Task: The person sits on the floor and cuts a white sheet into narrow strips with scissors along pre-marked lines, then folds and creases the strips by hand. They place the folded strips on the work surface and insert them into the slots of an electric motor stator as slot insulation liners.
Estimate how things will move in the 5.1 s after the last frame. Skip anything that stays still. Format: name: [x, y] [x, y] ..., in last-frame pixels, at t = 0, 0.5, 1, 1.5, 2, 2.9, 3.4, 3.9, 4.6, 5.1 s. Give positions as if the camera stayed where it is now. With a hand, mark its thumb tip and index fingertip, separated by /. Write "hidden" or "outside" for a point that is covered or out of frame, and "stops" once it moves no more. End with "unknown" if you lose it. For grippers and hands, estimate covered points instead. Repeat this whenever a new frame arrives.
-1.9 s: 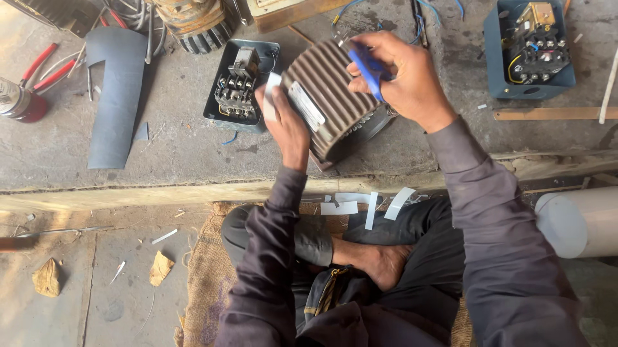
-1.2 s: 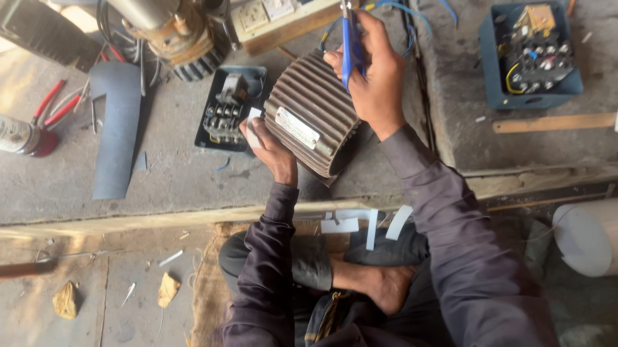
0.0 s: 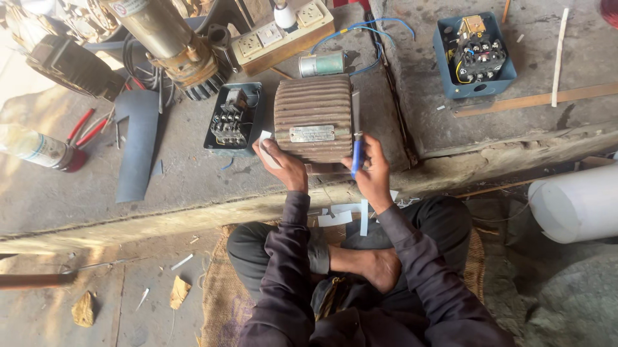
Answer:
ribbed motor stator housing: [314, 120] [312, 121] [308, 81] [314, 72] [318, 64] [327, 75] [333, 80] [340, 71] stops
blue-handled scissors: [357, 137] [377, 127] [401, 37] [389, 78] [378, 103] [314, 117] [315, 135] [399, 247] [377, 234] [392, 193]
white insulation strip: [267, 149] [268, 150] [248, 59] [251, 45] [278, 15] [288, 17] [288, 18] [279, 129] [328, 210] [344, 218]
cylindrical capacitor with blue wires: [322, 65] [322, 65] [322, 65] [383, 20] [388, 26] [388, 26] [388, 26] [388, 26] hidden hidden
left hand: [255, 130]/[263, 126] [259, 133]/[268, 133] [250, 36]/[238, 27] [251, 11]/[250, 20] [282, 2]/outside [301, 2]/[301, 0] [295, 14]/outside [294, 131]/[299, 123] [345, 205]/[357, 202] [362, 221]/[369, 220]
right hand: [339, 148]/[358, 118] [349, 132]/[378, 111] [374, 53]/[395, 37] [378, 79]/[378, 67] [355, 120]/[367, 100] [307, 134]/[323, 102] [304, 152]/[318, 122] [401, 270]/[402, 244] [372, 256]/[370, 231] [376, 219]/[382, 195]

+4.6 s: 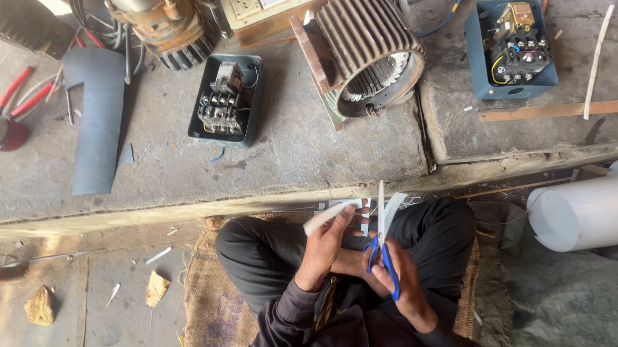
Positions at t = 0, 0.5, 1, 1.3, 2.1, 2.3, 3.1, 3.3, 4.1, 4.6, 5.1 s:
blue-handled scissors: [380, 238] [400, 197] [399, 192] [380, 230] [371, 234] [371, 231] [370, 233] [371, 231] [462, 133] stops
white insulation strip: [330, 213] [345, 220] [352, 220] [339, 215] [341, 211] [342, 209] [340, 208] [339, 208] [345, 214] [419, 215] [436, 279]
left hand: [351, 209]/[362, 205] [366, 225]/[371, 222] [365, 226]/[372, 226] [357, 217]/[361, 214] [359, 215]/[363, 211] [359, 213]/[363, 210] [359, 212]/[362, 208] [358, 212]/[362, 207] [353, 230]/[352, 230] [313, 232]/[317, 223] [288, 264]/[269, 242]
right hand: [376, 265]/[370, 233] [380, 224]/[387, 197] [384, 219]/[387, 193] [380, 261]/[371, 227] [360, 261]/[367, 234] [360, 256]/[366, 232] [357, 256]/[365, 235] [359, 254]/[366, 235] [471, 156]/[471, 135] [438, 198]/[433, 190] [432, 252]/[430, 249]

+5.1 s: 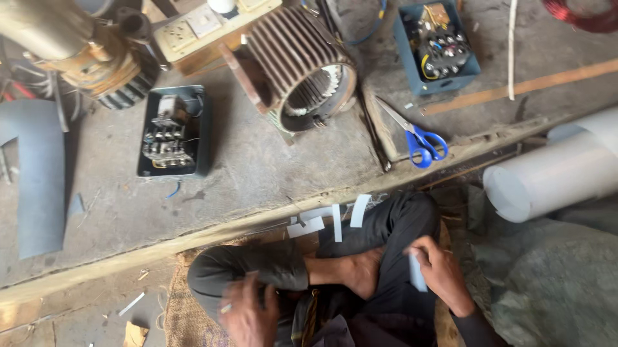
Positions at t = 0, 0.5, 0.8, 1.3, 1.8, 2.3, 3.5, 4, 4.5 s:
blue-handled scissors: [410, 129] [410, 129] [411, 127] [353, 190] [348, 194] [411, 227] [269, 179] stops
white insulation strip: [417, 271] [339, 288] [333, 290] [336, 283] [306, 299] [322, 286] [339, 312] [291, 308] [348, 278]
left hand: [272, 285]/[249, 266] [333, 275]/[335, 270] [326, 279]/[326, 275] [329, 270]/[329, 267] [296, 289]/[296, 283] [314, 274]/[316, 271] [331, 296]/[331, 292] [268, 295]/[266, 285] [338, 260]/[340, 256]
right hand: [408, 245]/[406, 243] [369, 225]/[380, 196] [404, 157]/[427, 126] [370, 221]/[375, 198] [359, 236]/[371, 214] [409, 270]/[425, 246] [478, 220]/[465, 245] [603, 314]/[582, 308] [364, 273]/[360, 250]

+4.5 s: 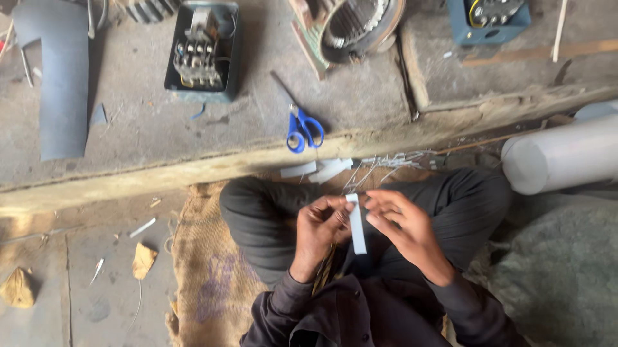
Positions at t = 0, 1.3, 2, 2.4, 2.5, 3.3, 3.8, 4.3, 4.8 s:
white insulation strip: [356, 225] [362, 209] [370, 209] [370, 210] [370, 211] [369, 213] [380, 149] [356, 240] [381, 199]
left hand: [349, 207]/[351, 204] [359, 186]/[358, 178] [362, 189]/[362, 180] [363, 188]/[363, 179] [364, 188]/[363, 179] [362, 192]/[362, 185] [373, 128]/[373, 121] [356, 213]/[355, 214] [361, 215]/[356, 194]
right hand: [374, 219]/[372, 198] [368, 186]/[367, 179] [370, 187]/[368, 178] [372, 189]/[371, 180] [372, 188]/[371, 180] [371, 193]/[368, 183] [397, 125]/[404, 117] [365, 235]/[363, 221] [389, 200]/[385, 196]

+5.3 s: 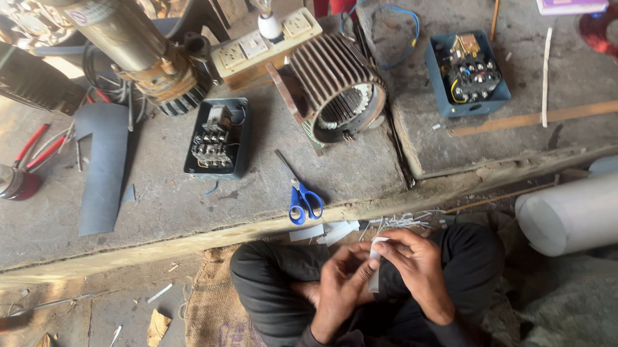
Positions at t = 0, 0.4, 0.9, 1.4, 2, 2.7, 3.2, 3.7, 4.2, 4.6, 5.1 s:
white insulation strip: [375, 263] [379, 269] [375, 295] [384, 279] [372, 284] [374, 285] [383, 235] [373, 274] [370, 271] [372, 270] [375, 270]
left hand: [375, 264]/[372, 247] [369, 250]/[370, 244] [367, 271]/[365, 270] [371, 254]/[370, 250] [365, 255]/[367, 252] [364, 257]/[364, 253] [366, 215]/[367, 207] [362, 249]/[362, 242] [363, 251]/[363, 243] [365, 248]/[365, 239] [366, 247]/[365, 239]
right hand: [382, 247]/[380, 237] [381, 248]/[377, 239] [376, 270]/[371, 263] [380, 252]/[376, 245] [376, 256]/[374, 253] [373, 258]/[369, 251] [380, 210]/[381, 204] [377, 247]/[376, 240] [371, 248]/[370, 241] [374, 246]/[374, 239] [377, 246]/[374, 234]

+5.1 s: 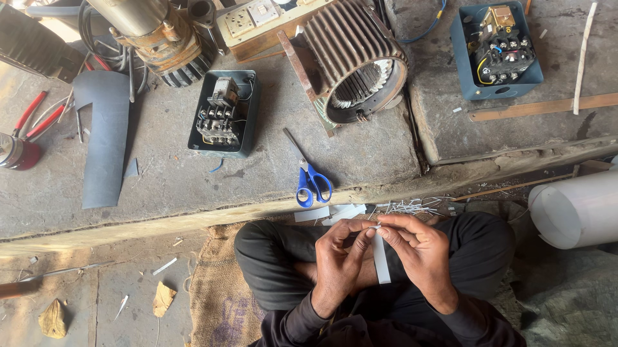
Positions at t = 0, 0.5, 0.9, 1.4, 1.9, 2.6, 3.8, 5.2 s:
white insulation strip: [380, 255] [383, 255] [381, 252] [327, 193] [399, 135] [417, 149] [417, 147] [416, 142]
long metal ruler: [546, 107] [546, 107] [546, 107] [546, 107] outside outside outside outside
left hand: [373, 233]/[373, 225] [375, 232]/[375, 225] [374, 232]/[375, 222] [368, 198]/[373, 190] [438, 147]/[444, 135] [461, 181]/[443, 140] [460, 181]/[444, 140] [455, 166]/[442, 129]
right hand: [384, 232]/[382, 220] [384, 231]/[383, 223] [386, 230]/[387, 221] [436, 176]/[436, 163] [449, 126]/[451, 111] [435, 138]/[437, 135] [436, 135]/[437, 129] [440, 141]/[440, 132]

